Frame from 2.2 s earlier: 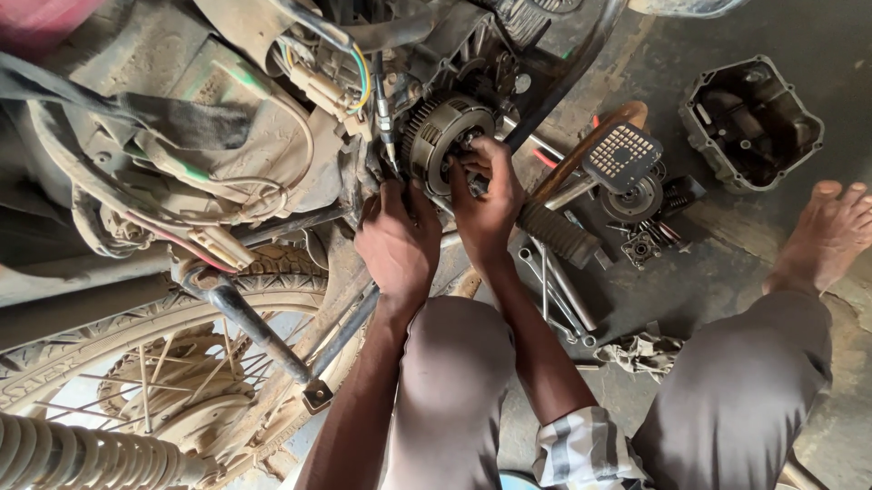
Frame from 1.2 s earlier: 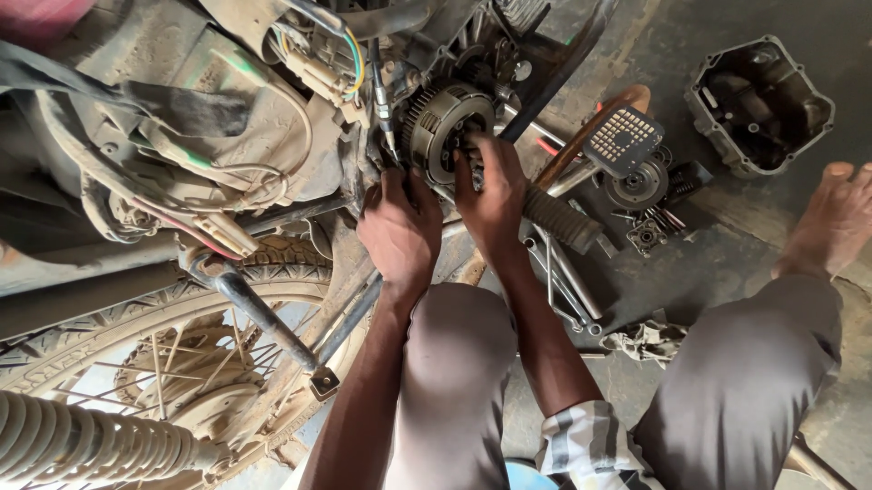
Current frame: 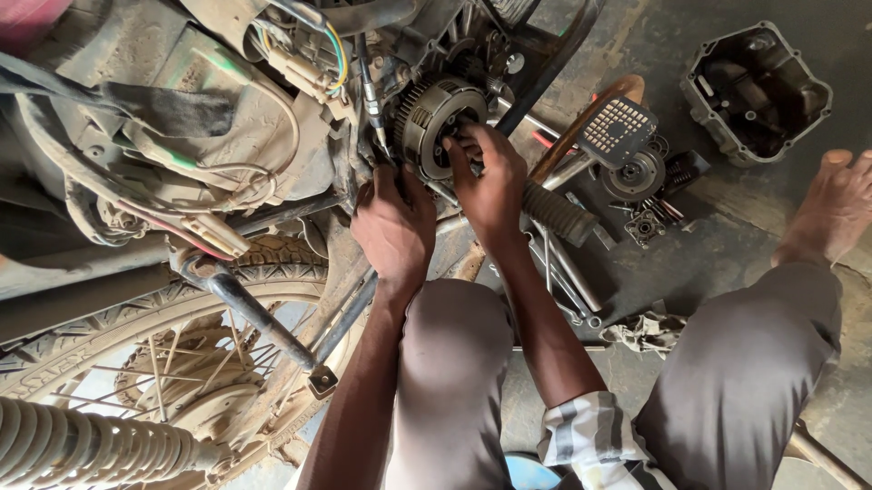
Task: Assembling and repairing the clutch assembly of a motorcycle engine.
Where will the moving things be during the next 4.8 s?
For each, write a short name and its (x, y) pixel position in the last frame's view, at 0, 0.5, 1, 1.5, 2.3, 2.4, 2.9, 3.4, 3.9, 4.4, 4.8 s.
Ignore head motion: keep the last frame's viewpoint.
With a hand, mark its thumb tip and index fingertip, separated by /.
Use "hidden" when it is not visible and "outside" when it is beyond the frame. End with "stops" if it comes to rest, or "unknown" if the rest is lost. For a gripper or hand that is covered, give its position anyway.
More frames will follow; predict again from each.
right hand: (448, 143)/(461, 131) (453, 135)/(463, 145) (450, 146)/(459, 122) (452, 144)/(456, 124) (449, 145)/(453, 127) (449, 145)/(454, 127) (446, 144)/(454, 129) (448, 133)/(461, 130) (455, 144)/(465, 131) (462, 154)/(471, 135) (465, 146)/(467, 128)

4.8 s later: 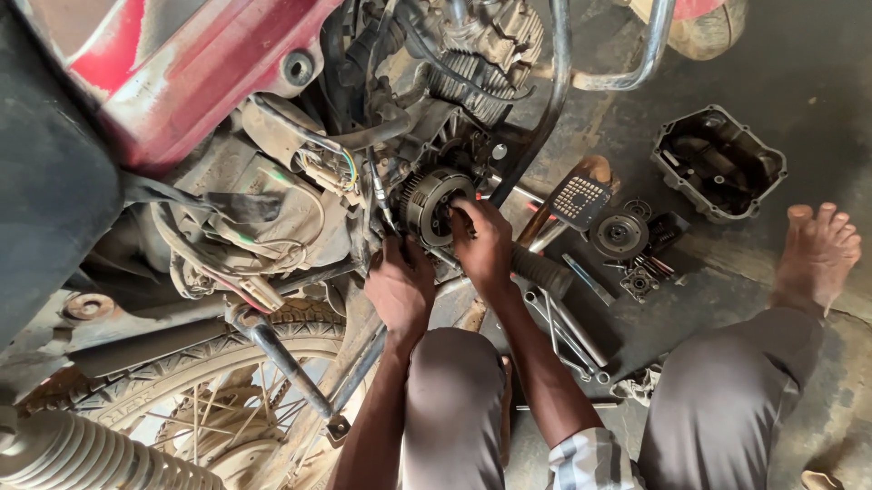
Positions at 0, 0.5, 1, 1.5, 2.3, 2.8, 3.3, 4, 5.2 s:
right hand: (456, 213)/(456, 199) (449, 221)/(455, 200) (446, 220)/(452, 201) (446, 219)/(451, 201) (443, 215)/(450, 202) (449, 212)/(460, 208) (444, 220)/(449, 203) (444, 211)/(453, 210) (463, 230)/(459, 202)

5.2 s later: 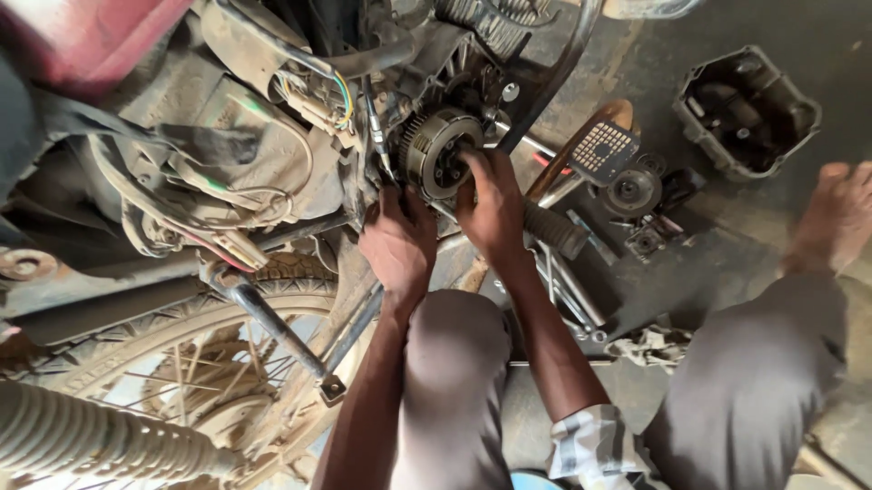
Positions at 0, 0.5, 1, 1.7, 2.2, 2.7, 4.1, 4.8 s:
left hand: (409, 187)/(406, 203) (407, 190)/(407, 206) (407, 192)/(404, 204) (407, 192)/(404, 203) (405, 190)/(403, 202) (407, 190)/(406, 204) (434, 186)/(402, 202) (442, 189)/(409, 215)
right hand: (468, 185)/(466, 153) (472, 188)/(463, 156) (477, 185)/(469, 170) (472, 185)/(467, 163) (468, 183)/(463, 165) (470, 176)/(466, 160) (449, 164)/(461, 151) (448, 160)/(460, 159)

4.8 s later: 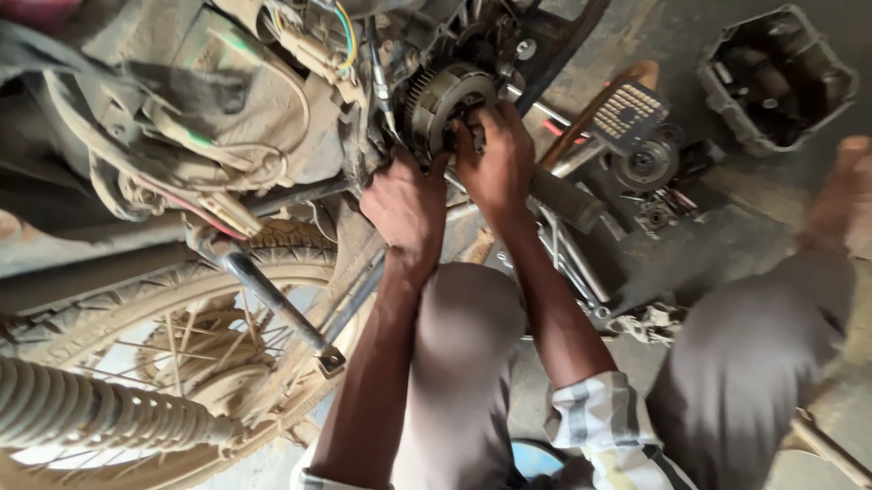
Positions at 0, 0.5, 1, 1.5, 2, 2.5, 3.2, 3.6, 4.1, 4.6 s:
flat steel chisel: (608, 222) (608, 222) (608, 222) (602, 208) (573, 231) (549, 250) (576, 243) (595, 241) stops
T-handle socket wrench: hidden (553, 296) (553, 296) (553, 296) (553, 296) (546, 297) (537, 303) stops
short silver ring spanner: (527, 278) (527, 278) (527, 278) (527, 278) (527, 278) (527, 278) (527, 278) (527, 278) (524, 278) (544, 264)
left hand: (451, 156)/(414, 183) (441, 139)/(418, 158) (424, 134)/(424, 158) (417, 130)/(418, 157) (413, 139)/(416, 162) (417, 133)/(418, 153) (426, 131)/(424, 150) stops
right hand: (459, 123)/(472, 123) (594, 137)/(606, 110) (587, 245)/(591, 243) (592, 241)/(604, 229) (554, 242)/(556, 247) (540, 264)/(542, 269) (570, 251)/(566, 261) (588, 249)/(603, 242) (529, 289)/(521, 272) (537, 270)/(540, 267)

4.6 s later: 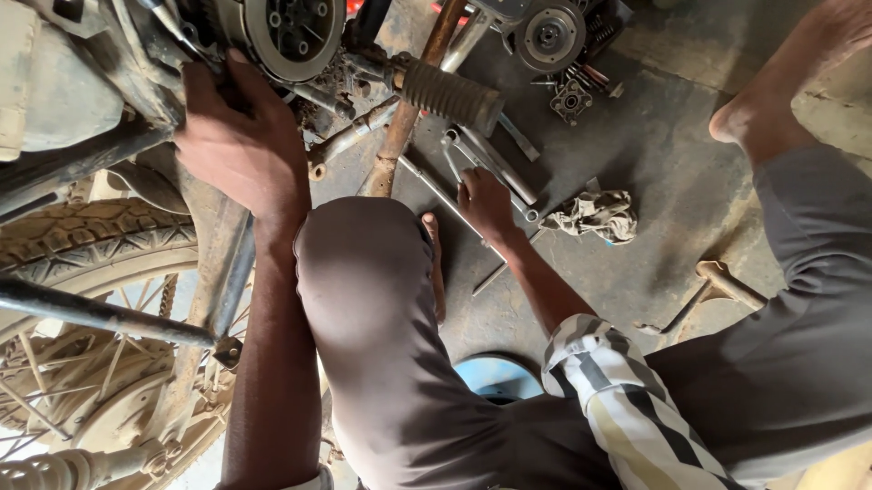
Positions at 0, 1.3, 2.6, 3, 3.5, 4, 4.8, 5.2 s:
flat steel chisel: (516, 135) (521, 103) outside outside hidden hidden outside outside
hammer with red-marked head and steel handle: (485, 147) (485, 147) hidden (494, 163) (709, 62) outside (675, 69) (670, 78)
short silver ring spanner: (461, 180) (497, 208) stops
left hand: (224, 50)/(239, 76) (207, 62)/(245, 99) outside outside outside unknown
right hand: (460, 185)/(462, 180) (519, 124)/(513, 125) (470, 142)/(484, 138) (484, 127)/(482, 137) (681, 59)/(688, 56) outside (629, 25)/outside (622, 85)/(621, 42)

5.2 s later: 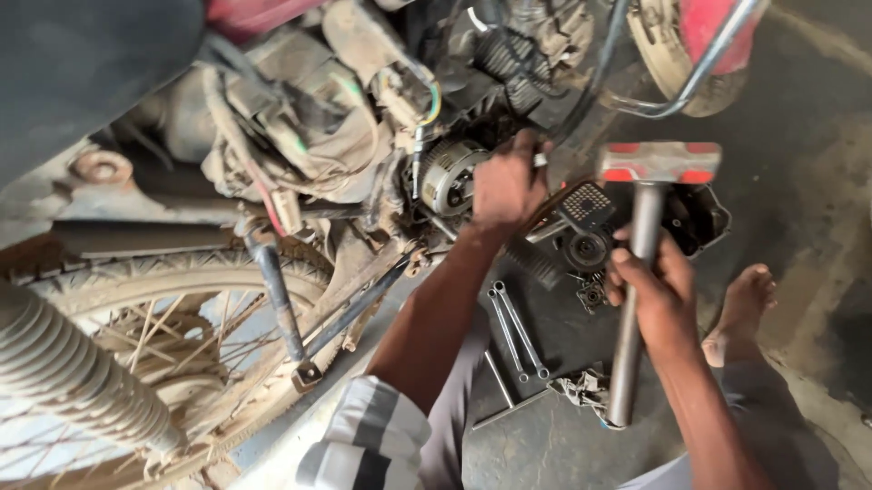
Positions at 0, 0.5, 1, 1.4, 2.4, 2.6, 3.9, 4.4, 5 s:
flat steel chisel: (531, 162) (522, 149) (521, 149) (521, 152) (530, 158) (528, 155) (485, 168) (531, 175) (502, 172)
hammer with red-marked head and steel handle: (640, 259) (640, 273) (596, 231) (571, 219) (643, 233) (648, 237) (531, 236) (591, 246) (628, 255)
left hand: (549, 151)/(538, 146) (528, 150)/(519, 132) (527, 155)/(518, 128) (528, 157)/(515, 129) (531, 164)/(527, 140) (530, 156)/(523, 136) (494, 151)/(481, 150) (536, 161)/(526, 147) (501, 144)/(496, 150)
right hand: (617, 258)/(620, 241) (625, 260)/(623, 244) (574, 228)/(586, 188) (553, 215)/(575, 162) (610, 215)/(625, 181) (616, 221)/(628, 181) (524, 244)/(537, 184) (606, 208)/(602, 211) (639, 225)/(631, 234)

